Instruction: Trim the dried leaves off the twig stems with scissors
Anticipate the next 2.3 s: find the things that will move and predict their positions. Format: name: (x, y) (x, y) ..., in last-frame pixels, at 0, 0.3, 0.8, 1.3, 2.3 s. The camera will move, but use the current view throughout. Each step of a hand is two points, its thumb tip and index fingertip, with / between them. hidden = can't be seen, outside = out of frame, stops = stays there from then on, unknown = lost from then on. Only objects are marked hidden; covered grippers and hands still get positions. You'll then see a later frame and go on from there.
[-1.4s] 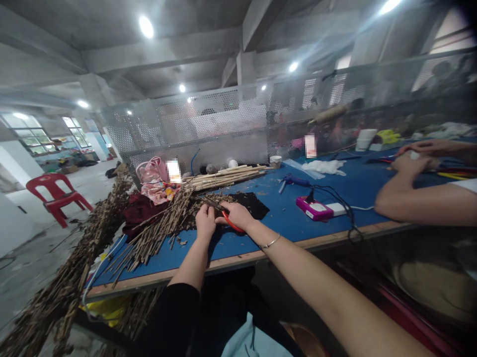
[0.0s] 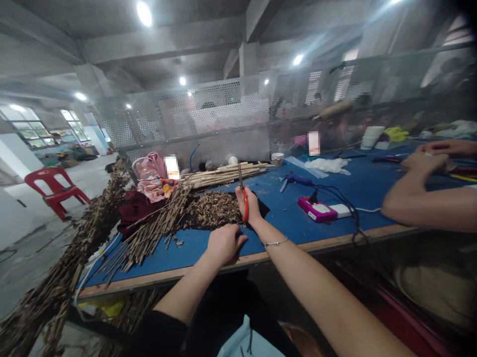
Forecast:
red-handled scissors: (244, 195) (243, 192) (232, 190) (240, 188) (239, 185)
left hand: (246, 237)/(240, 234) (232, 222)/(232, 223) (167, 216)/(168, 218) (162, 205)/(160, 206) (169, 201)/(164, 207)
right hand: (238, 189)/(237, 193) (236, 189)/(235, 192) (226, 193)/(223, 190) (236, 192)/(232, 189) (231, 186)/(231, 183)

